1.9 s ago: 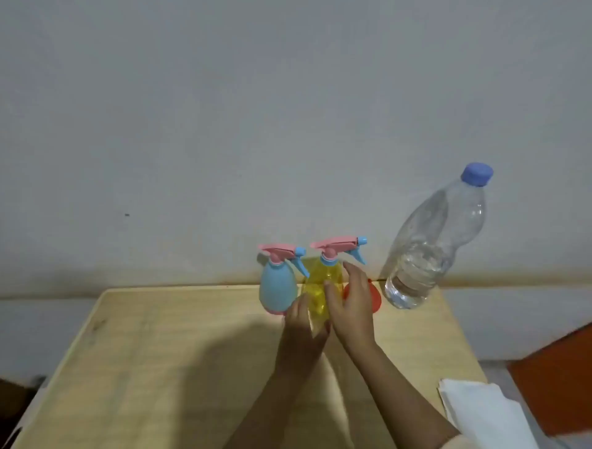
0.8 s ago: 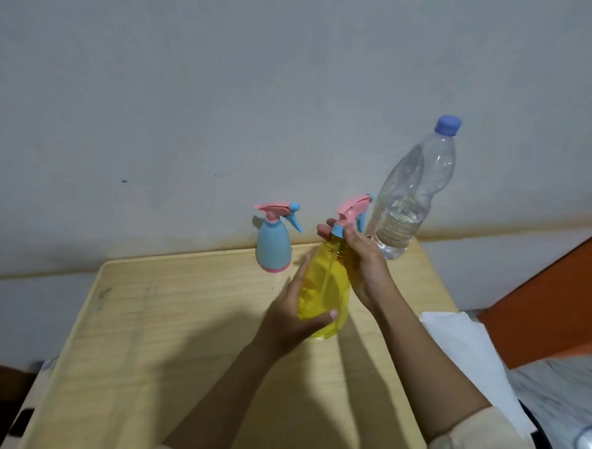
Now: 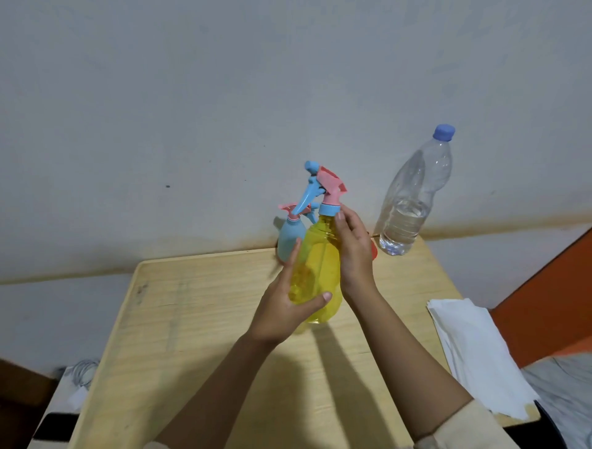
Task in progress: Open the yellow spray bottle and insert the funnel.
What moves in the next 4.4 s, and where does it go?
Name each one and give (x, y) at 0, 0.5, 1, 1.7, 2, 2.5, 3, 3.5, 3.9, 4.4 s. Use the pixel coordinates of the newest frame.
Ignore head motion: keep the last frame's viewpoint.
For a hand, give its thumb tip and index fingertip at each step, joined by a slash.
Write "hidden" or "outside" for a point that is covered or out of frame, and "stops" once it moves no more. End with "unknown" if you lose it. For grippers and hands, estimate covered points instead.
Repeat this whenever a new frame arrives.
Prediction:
yellow spray bottle: (317, 270) (316, 277) (283, 281) (298, 280) (291, 278) (281, 278) (282, 292) (281, 286) (285, 284) (283, 289)
pink and blue spray nozzle with tube: (326, 184) (336, 196) (372, 178) (336, 293) stops
red funnel: (372, 250) (372, 250) (372, 250) (372, 250) (372, 250) (358, 246) (350, 251) (346, 244) (308, 240) (278, 240)
left hand: (332, 293)/(301, 236) (334, 298)/(301, 240) (300, 296)/(265, 255) (312, 304)/(278, 265) (308, 299)/(273, 266) (298, 298)/(263, 269) (300, 305)/(264, 276) (299, 297)/(268, 270) (298, 291)/(279, 270) (295, 296)/(281, 266)
right hand: (332, 216)/(329, 207) (322, 214)/(332, 204) (360, 188)/(371, 177) (342, 298)/(353, 295) (335, 292)/(347, 290) (347, 257)/(371, 241) (338, 261)/(360, 244) (338, 253)/(351, 239) (305, 248)/(315, 228) (265, 254)/(267, 208)

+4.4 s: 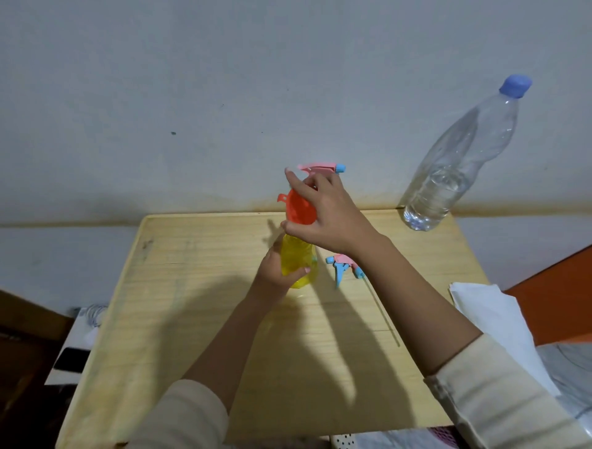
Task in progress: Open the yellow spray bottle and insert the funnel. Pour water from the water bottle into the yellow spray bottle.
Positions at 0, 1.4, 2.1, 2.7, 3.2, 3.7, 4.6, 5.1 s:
red funnel: (299, 206) (294, 221) stops
clear plastic water bottle: (462, 159) (462, 159) (474, 166) (483, 266) (495, 300) (492, 301) (495, 299) (498, 300)
blue bottle cap: (515, 86) (515, 86) (523, 103) (554, 198) (585, 222) outside outside outside
left hand: (310, 268)/(296, 234) (426, 232)/(408, 204) (506, 158)/(475, 118) (522, 271)/(488, 206) (581, 248)/(564, 186) outside/(590, 198) outside/(587, 208) outside
right hand: (282, 221)/(287, 167) (423, 213)/(445, 183) (438, 198)/(466, 179) (435, 296)/(484, 269) (473, 289)/(561, 231) (475, 282)/(538, 225) (487, 284)/(538, 224) (490, 290)/(541, 229)

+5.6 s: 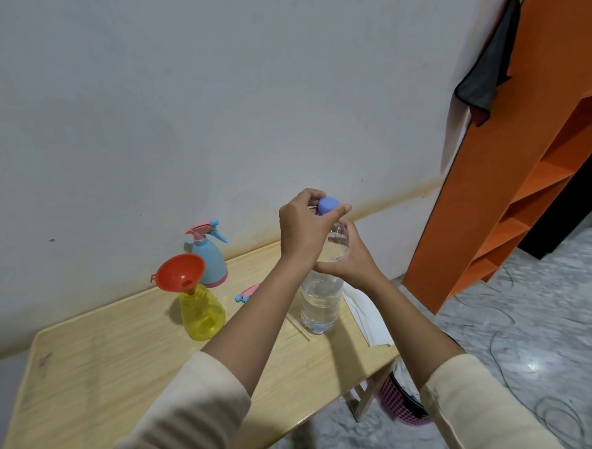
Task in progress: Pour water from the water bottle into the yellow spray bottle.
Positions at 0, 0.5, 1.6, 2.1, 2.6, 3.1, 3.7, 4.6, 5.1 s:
clear plastic water bottle: (325, 269) (323, 269) (324, 264) (301, 256) (283, 263) (295, 275) (291, 269) (287, 264) (286, 265)
blue bottle cap: (328, 206) (327, 196) hidden (266, 340) stops
left hand: (348, 203)/(325, 194) (334, 194)/(327, 183) (307, 283)/(291, 264) (302, 243)/(259, 216) (258, 241)/(203, 238) (253, 251)/(203, 258) (234, 255)/(195, 264) stops
right hand: (309, 265)/(329, 219) (308, 265)/(329, 220) (310, 310)/(332, 255) (302, 297)/(310, 244) (298, 296)/(282, 242) (309, 301)/(283, 251) (307, 292)/(278, 242) (305, 284)/(274, 237) (305, 284)/(274, 237)

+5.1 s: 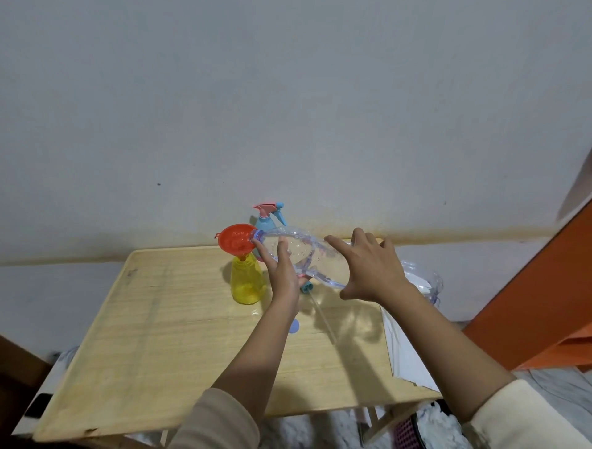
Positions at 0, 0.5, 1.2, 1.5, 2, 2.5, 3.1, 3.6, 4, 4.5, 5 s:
clear plastic water bottle: (330, 263) (331, 265) (366, 249) (377, 245) stops
left hand: (283, 238)/(254, 239) (286, 232)/(252, 230) (387, 227)/(352, 184) (396, 238)/(375, 195) (389, 242)/(376, 205) (346, 256)/(343, 236) (251, 273)/(244, 257) stops
right hand: (342, 288)/(327, 234) (341, 290)/(329, 235) (349, 284)/(375, 236) (354, 279)/(378, 240) (360, 281)/(387, 241) (364, 289)/(385, 271) (225, 256)/(262, 223) (224, 248)/(253, 219) (223, 249)/(252, 219) (223, 255)/(251, 223) (227, 256)/(253, 226)

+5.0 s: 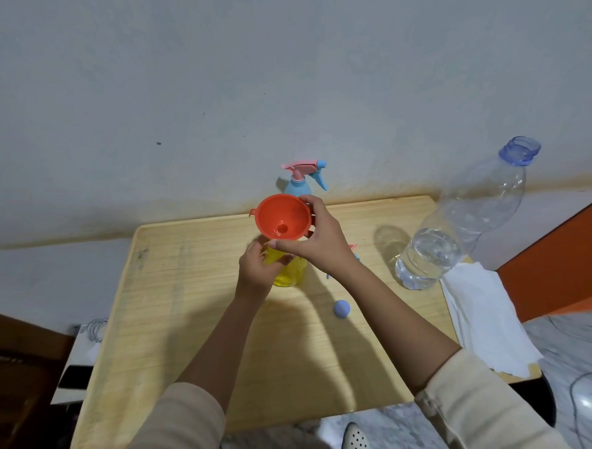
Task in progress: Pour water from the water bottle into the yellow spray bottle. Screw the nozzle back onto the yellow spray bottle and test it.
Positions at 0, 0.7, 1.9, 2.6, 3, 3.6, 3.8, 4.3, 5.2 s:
yellow spray bottle: (286, 265) (283, 258) (278, 262) (277, 262) (277, 263) (282, 263) (293, 251) (288, 238) (251, 243)
pink and blue spray nozzle with tube: (354, 251) (354, 251) (337, 253) (297, 133) (267, 157) (268, 225) (294, 200) (301, 154) (235, 113)
red funnel: (282, 218) (326, 209) (333, 289) stops
left hand: (294, 254)/(278, 237) (296, 255)/(279, 231) (288, 258)/(267, 235) (290, 259)/(269, 236) (292, 259)/(271, 233) (304, 267)/(271, 250) (303, 268)/(274, 238) (299, 254)/(269, 200) (259, 261)/(214, 191)
right hand: (270, 242)/(297, 197) (312, 229)/(339, 191) (337, 260)/(349, 259) (294, 152)/(300, 138) (271, 174)/(277, 160) (271, 233)/(273, 224) (292, 209)/(293, 209) (288, 172)/(288, 169) (235, 161)/(232, 154)

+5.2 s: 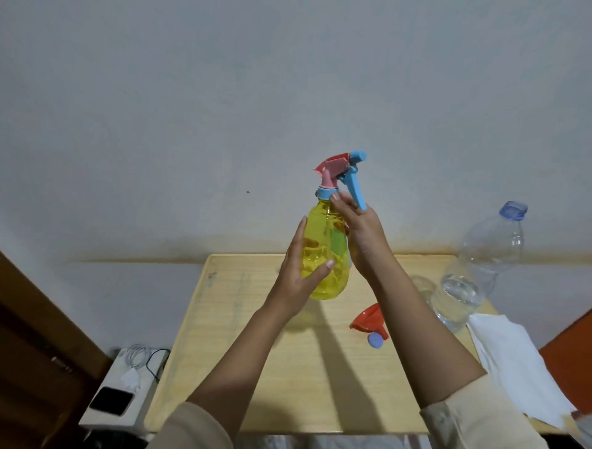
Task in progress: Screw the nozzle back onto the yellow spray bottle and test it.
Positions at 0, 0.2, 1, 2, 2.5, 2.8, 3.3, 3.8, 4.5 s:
yellow spray bottle: (326, 251) (324, 254) (327, 268) (297, 297) (269, 333) (275, 368) (280, 397) (272, 397) (281, 293)
pink and blue spray nozzle with tube: (338, 170) (342, 171) (330, 199) (290, 229) (269, 264) (267, 292) (267, 305) (260, 306) (285, 248)
left hand: (334, 259)/(308, 215) (330, 261)/(310, 219) (333, 273)/(309, 230) (317, 314)/(284, 265) (266, 335)/(257, 304) (217, 363)/(203, 357) (216, 361)/(203, 363) (214, 363)/(203, 365) (274, 299)/(272, 292)
right hand: (329, 196)/(326, 193) (328, 196)/(323, 186) (319, 220)/(324, 205) (283, 245)/(297, 238) (254, 275)/(251, 263) (258, 305)/(256, 302) (262, 319)/(253, 318) (253, 316)/(247, 322) (264, 259)/(286, 243)

